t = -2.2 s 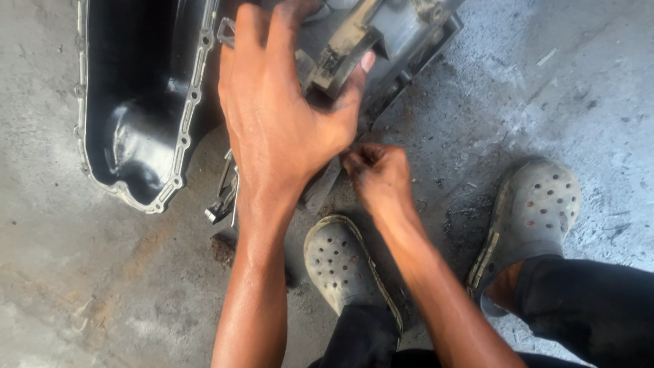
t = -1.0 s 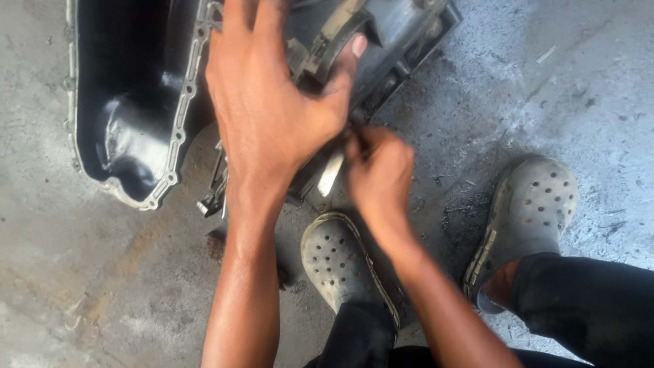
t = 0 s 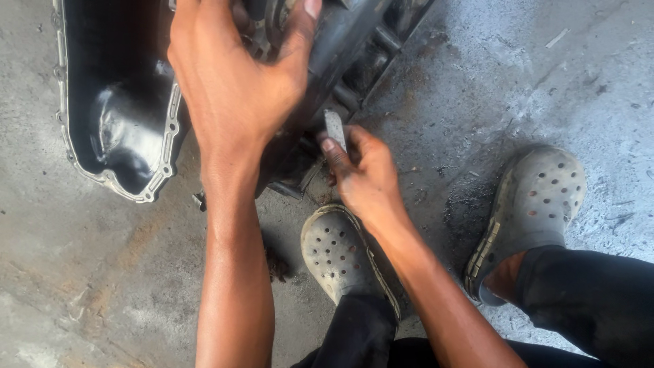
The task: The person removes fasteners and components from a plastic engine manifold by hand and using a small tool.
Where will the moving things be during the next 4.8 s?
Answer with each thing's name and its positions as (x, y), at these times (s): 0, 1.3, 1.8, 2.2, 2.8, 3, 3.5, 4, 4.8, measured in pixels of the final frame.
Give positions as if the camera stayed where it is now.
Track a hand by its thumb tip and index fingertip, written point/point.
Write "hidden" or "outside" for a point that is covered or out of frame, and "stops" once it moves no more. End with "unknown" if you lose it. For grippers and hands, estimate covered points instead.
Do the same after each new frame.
flat metal scraper blade: (336, 138) (308, 170) (310, 173) (312, 175) (327, 113) (326, 114) hidden hidden hidden
left hand: (307, 9)/outside (298, 4)/outside (295, 15)/outside (292, 11)/outside (295, 9)/outside (297, 6)/outside (293, 11)/outside stops
right hand: (331, 143)/(332, 140) (334, 131)/(334, 141) (339, 137)/(328, 144) (326, 143)/(320, 159) (335, 116)/(327, 139) (330, 119)/(323, 145) (325, 125)/(320, 147) (325, 120)/(321, 142) (324, 126)/(315, 146)

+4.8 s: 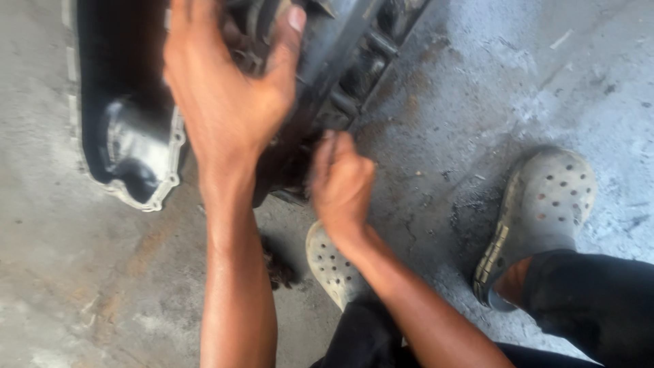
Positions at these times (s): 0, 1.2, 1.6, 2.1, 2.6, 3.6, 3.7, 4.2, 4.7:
left hand: (287, 20)/outside (283, 17)/outside (290, 23)/outside (287, 18)/outside (286, 29)/outside (293, 34)/outside (290, 35)/outside (292, 27)/outside (294, 24)/outside
right hand: (322, 131)/(313, 151) (324, 125)/(326, 149) (333, 120)/(331, 147) (328, 119)/(332, 144) (332, 117)/(333, 149) (333, 116)/(335, 113) (332, 118)/(335, 114) (333, 113)/(334, 113) (334, 113)/(335, 106)

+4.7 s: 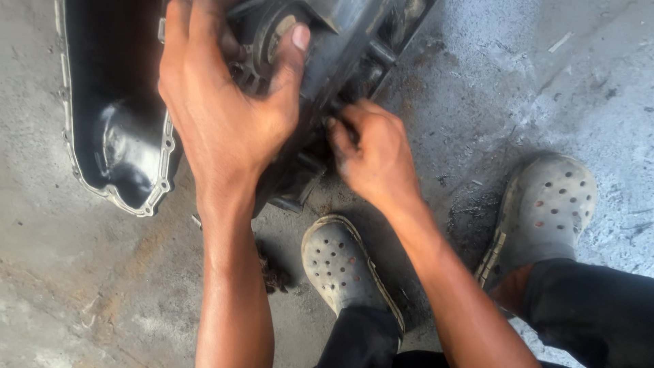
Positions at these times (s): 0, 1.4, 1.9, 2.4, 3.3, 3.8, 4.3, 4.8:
black engine intake manifold: (327, 56) (327, 42) (327, 48) (319, 54) (316, 54) (326, 50) (325, 49) (319, 51)
flat metal scraper blade: hidden hidden hidden (343, 107) (342, 126) (348, 122) (343, 124) (343, 129)
right hand: (332, 116)/(332, 109) (336, 122)/(333, 110) (338, 117)/(341, 112) (354, 101)/(355, 104) (348, 123)/(346, 119) (352, 128)/(350, 121) (350, 133)/(350, 129) (349, 136)/(348, 133)

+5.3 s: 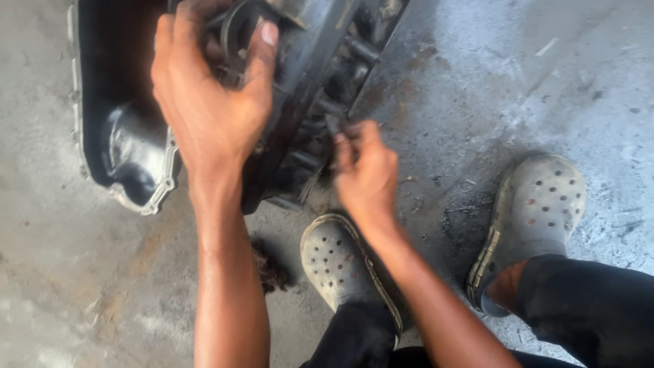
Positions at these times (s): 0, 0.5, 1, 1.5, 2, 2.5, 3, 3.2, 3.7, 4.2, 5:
black engine intake manifold: (305, 53) (271, 63) (249, 64) (248, 77) (241, 77) (224, 87) (203, 82) (215, 75) (211, 71) (217, 72) (220, 77)
left hand: (270, 32)/(228, 4) (240, 21)/(187, 6) (210, 33)/(184, 17) (208, 26)/(169, 12) (203, 21)/outside (188, 25)/(143, 2) (163, 25)/outside (179, 27)/(146, 6) (174, 25)/outside (176, 19)/outside (178, 20)/outside
right hand: (336, 142)/(338, 137) (337, 137)/(318, 133) (314, 135)/(299, 129) (310, 160)/(288, 149) (305, 162)/(271, 149) (301, 163)/(280, 146) (303, 148)/(291, 146) (306, 147)/(283, 147) (295, 146)/(278, 147) (302, 149)/(299, 149) (297, 147)/(275, 146)

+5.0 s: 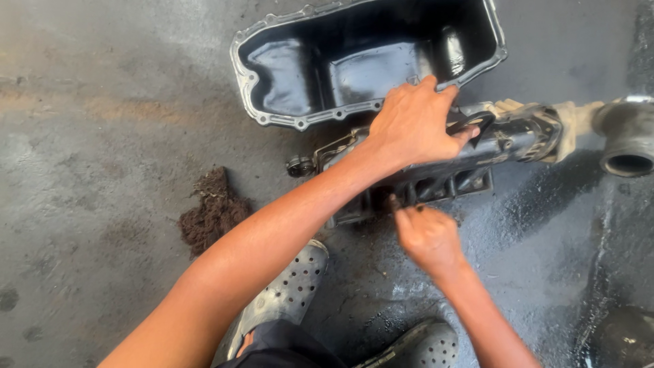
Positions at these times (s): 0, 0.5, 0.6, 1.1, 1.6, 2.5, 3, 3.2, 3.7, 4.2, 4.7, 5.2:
black engine intake manifold: (434, 158) (430, 159) (434, 158) (431, 158) (432, 158) (441, 160) (445, 159) (445, 158) (443, 159) (444, 157) (446, 158) (454, 158)
left hand: (471, 137)/(441, 97) (471, 139)/(442, 99) (474, 139)/(444, 97) (472, 138)/(440, 103) (470, 142)/(440, 101) (467, 136)/(441, 97) (469, 134)/(446, 97) (468, 136)/(445, 91) (469, 136)/(446, 95) (469, 136)/(446, 97) (470, 135)/(450, 100) (476, 134)/(454, 102)
right hand: (401, 214)/(389, 201) (400, 218)/(392, 212) (400, 219)/(390, 213) (397, 221)/(388, 215) (404, 219)/(390, 211) (422, 215)/(414, 203) (417, 214)/(413, 197) (405, 221)/(400, 198) (399, 221)/(394, 198) (401, 218)/(400, 198) (407, 212)/(404, 198) (405, 214)/(403, 199)

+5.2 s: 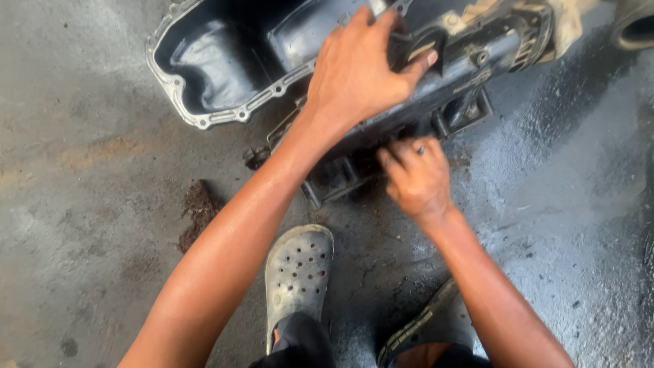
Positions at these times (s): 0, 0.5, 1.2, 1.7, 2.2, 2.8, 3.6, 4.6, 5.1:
black engine intake manifold: (414, 98) (409, 101) (403, 104) (411, 105) (412, 109) (410, 108) (413, 111) stops
flat metal scraper blade: hidden (450, 155) (379, 175) (366, 195) (355, 184) (347, 194) stops
left hand: (428, 61)/(397, 30) (426, 63)/(396, 33) (423, 63)/(392, 32) (432, 67)/(402, 34) (431, 68)/(406, 40) (435, 69)/(406, 39) (435, 72)/(410, 40) stops
right hand: (385, 173)/(377, 158) (450, 148)/(453, 141) (383, 179)/(386, 173) (372, 183)/(364, 194) (374, 166)/(359, 173) (373, 171)/(361, 183) (375, 171)/(366, 181) (378, 175)/(372, 183) (377, 174)/(365, 177)

